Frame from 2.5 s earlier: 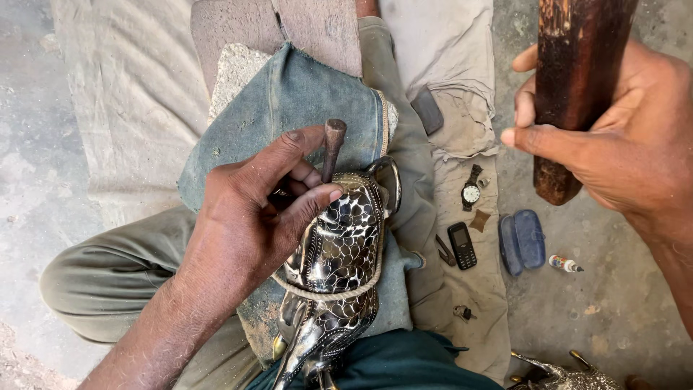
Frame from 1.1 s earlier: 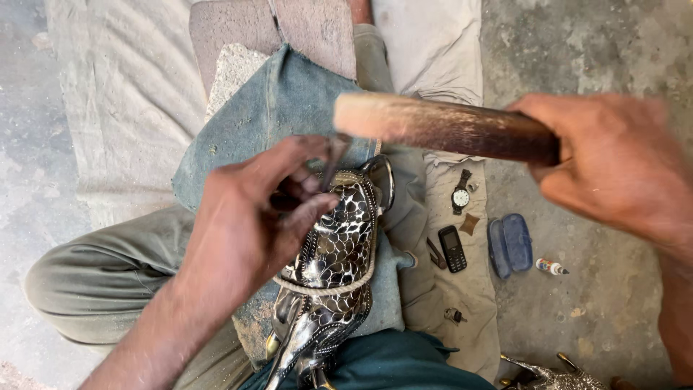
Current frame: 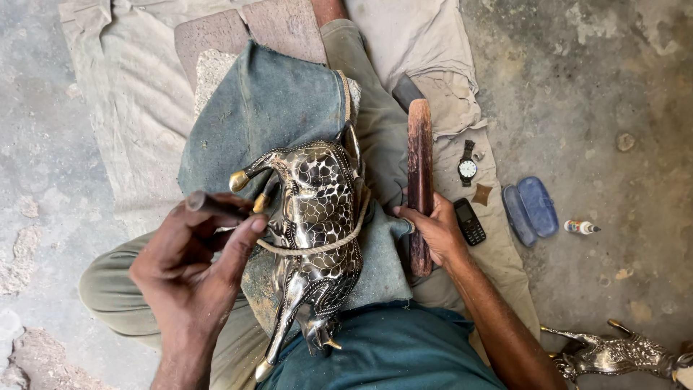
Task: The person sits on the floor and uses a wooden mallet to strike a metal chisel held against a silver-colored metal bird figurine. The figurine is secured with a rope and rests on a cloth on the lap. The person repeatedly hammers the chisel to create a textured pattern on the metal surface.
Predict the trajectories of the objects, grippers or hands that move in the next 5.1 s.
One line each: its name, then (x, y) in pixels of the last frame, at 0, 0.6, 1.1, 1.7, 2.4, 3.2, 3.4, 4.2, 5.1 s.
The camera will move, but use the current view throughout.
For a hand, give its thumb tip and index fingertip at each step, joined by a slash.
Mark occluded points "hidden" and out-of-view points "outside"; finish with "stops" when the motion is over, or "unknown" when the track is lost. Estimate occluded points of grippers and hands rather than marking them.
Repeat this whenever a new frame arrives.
wooden mallet stick: (420, 186) (428, 186) (429, 185) (524, 184) (528, 118) (542, 125) (576, 138) (529, 163) (546, 110)
metal chisel: (220, 207) (261, 180) (277, 187) (325, 191) (342, 191) (350, 198) (352, 199) (338, 200) (315, 190)
left hand: (254, 226)/(240, 208) (291, 204)/(281, 190) (300, 216)/(289, 198) (327, 229)/(327, 185) (338, 229)/(340, 175) (343, 229)/(355, 180) (346, 229)/(359, 184) (340, 219)/(357, 191) (315, 229)/(317, 179)
right hand: (393, 204)/(399, 188) (406, 208)/(407, 190) (410, 210)/(409, 195) (452, 240)/(458, 202) (473, 201)/(477, 165) (492, 211)/(494, 189) (502, 198)/(513, 165) (494, 232)/(506, 198) (476, 218)/(484, 185)

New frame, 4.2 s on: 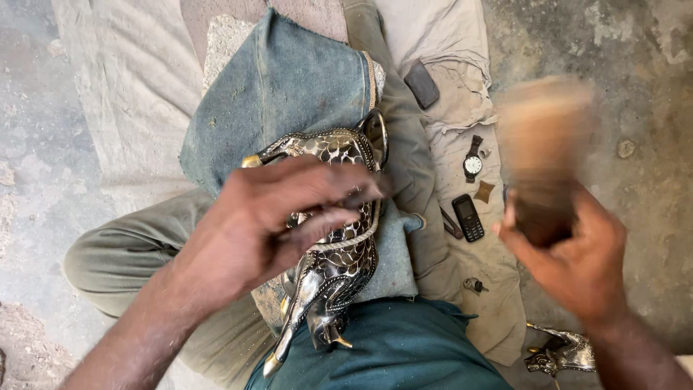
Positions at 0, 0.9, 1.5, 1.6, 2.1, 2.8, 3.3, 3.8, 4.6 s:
wooden mallet stick: (545, 163) (573, 110) (478, 178) (574, 120) (490, 163) (586, 108) (488, 168) (599, 87) (493, 142)
metal chisel: (363, 195) (331, 181) (357, 198) (355, 196) (360, 197) (358, 192) (359, 192) (361, 189) (359, 186)
left hand: (363, 215)/(384, 187) (330, 221)/(334, 169) (345, 228)/(367, 182) (341, 226)/(363, 176) (343, 232)/(367, 180) (343, 226)/(364, 181) (349, 229)/(375, 176) (341, 230)/(368, 173) (346, 220)/(370, 169)
right hand: (502, 229)/(519, 196) (488, 215)/(500, 183) (522, 209)/(520, 167) (511, 202)/(516, 166) (514, 200)/(512, 166) (516, 199)/(519, 165) (519, 199)/(516, 161) (517, 192)/(523, 159) (502, 199)/(516, 173)

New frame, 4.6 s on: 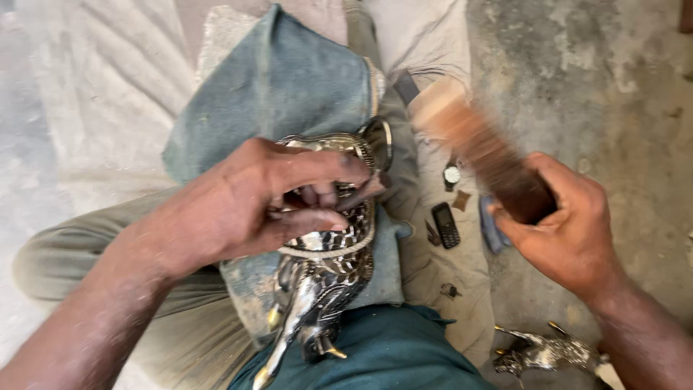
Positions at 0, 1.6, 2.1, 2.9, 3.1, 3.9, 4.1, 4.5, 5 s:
wooden mallet stick: (484, 155) (389, 199) (406, 225) (489, 150) (471, 154) (437, 199) (516, 159) (513, 158) (544, 165)
metal chisel: (363, 194) hidden (292, 171) (357, 184) (386, 192) (389, 201) (393, 200) stops
left hand: (349, 228)/(374, 177) (291, 248)/(272, 228) (309, 211)/(296, 189) (355, 225)/(357, 183) (380, 225)/(392, 179) (379, 232)/(396, 188) (384, 234)/(399, 189) (385, 232)/(401, 187) (384, 231)/(402, 183)
right hand: (491, 210)/(505, 186) (387, 247)/(393, 208) (396, 250)/(394, 212) (437, 228)/(448, 208) (442, 230)/(453, 211) (463, 225)/(466, 204) (461, 229)/(465, 202) (470, 228)/(471, 204) (471, 225)/(479, 197)

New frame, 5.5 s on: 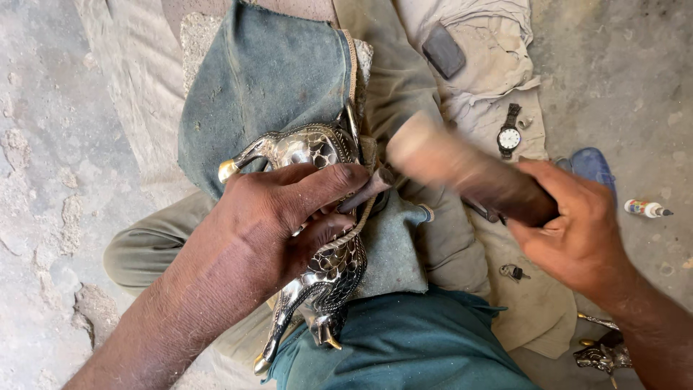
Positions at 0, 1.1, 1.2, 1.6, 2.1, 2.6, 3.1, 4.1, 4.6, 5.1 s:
wooden mallet stick: (474, 173) (483, 156) (479, 151) (567, 108) (476, 166) (582, 96) (489, 173) (560, 116) (613, 121) (581, 109)
metal chisel: (365, 192) (365, 189) (364, 186) (359, 186) (356, 189) (357, 189) (356, 195) (354, 175) (367, 180) (366, 182)
right hand: (508, 216)/(504, 174) (510, 201)/(513, 169) (507, 207)/(504, 172) (516, 195)/(518, 160) (525, 196)/(522, 163) (514, 194)/(517, 155) (529, 203)/(534, 177) (494, 212)/(508, 177) (506, 197)/(518, 160) (516, 207)/(526, 170)

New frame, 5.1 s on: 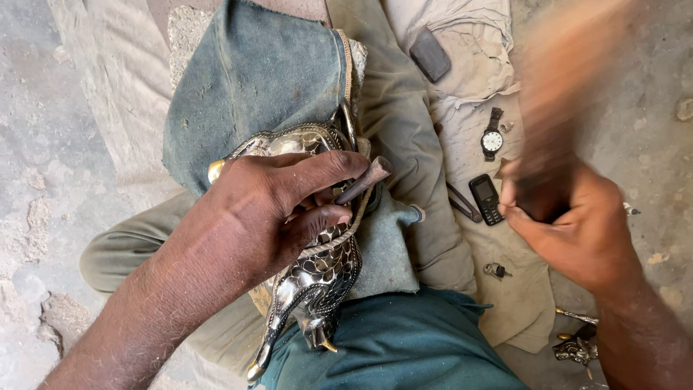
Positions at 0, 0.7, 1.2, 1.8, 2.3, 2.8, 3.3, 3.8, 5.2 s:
wooden mallet stick: (563, 114) (569, 131) (545, 128) (434, 192) (436, 191) (434, 193) (452, 199) (537, 105) (565, 104)
metal chisel: (363, 182) (368, 182) (374, 184) (208, 256) (233, 299) (226, 187) (294, 119) (343, 112) (354, 122)
left hand: (351, 218)/(370, 159) (358, 221)/(373, 162) (360, 212)/(380, 156) (253, 283)/(213, 245) (275, 309)/(212, 273) (263, 214)/(248, 193) (305, 160)/(290, 134) (331, 163)/(350, 116) (335, 162)/(360, 108)
right hand: (503, 207)/(512, 172) (497, 208)/(508, 172) (494, 215)/(506, 178) (414, 222)/(426, 194) (416, 214)/(425, 194) (415, 217)/(421, 186) (428, 221)/(436, 194) (461, 193)/(475, 160) (503, 182)/(507, 147)

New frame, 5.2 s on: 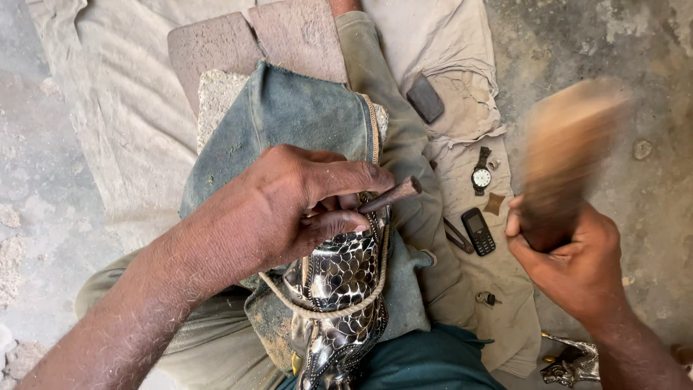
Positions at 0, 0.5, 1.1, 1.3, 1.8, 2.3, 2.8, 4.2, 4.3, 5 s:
wooden mallet stick: (561, 168) (509, 189) (485, 202) (615, 171) (611, 175) (570, 166) (487, 195) (413, 179) (417, 178) (418, 172)
metal chisel: (390, 196) (391, 199) (390, 199) (392, 197) (392, 198) (392, 195) (377, 198) (138, 256) (127, 258) (217, 275)
left hand: (372, 232)/(395, 182) (367, 235)/(392, 187) (373, 233)/(397, 190) (372, 230)/(394, 183) (373, 232)/(398, 184) (370, 237)/(396, 189) (364, 220)/(385, 185) (139, 280)/(122, 261) (140, 274)/(115, 264) (249, 296)/(223, 273)
right hand: (506, 233)/(510, 202) (512, 231)/(517, 199) (504, 236)/(508, 214) (516, 230)/(529, 201) (513, 229)/(524, 201) (513, 230)/(523, 199) (519, 228)/(530, 193) (389, 193)/(387, 201) (388, 189)/(386, 197) (389, 199)/(396, 188)

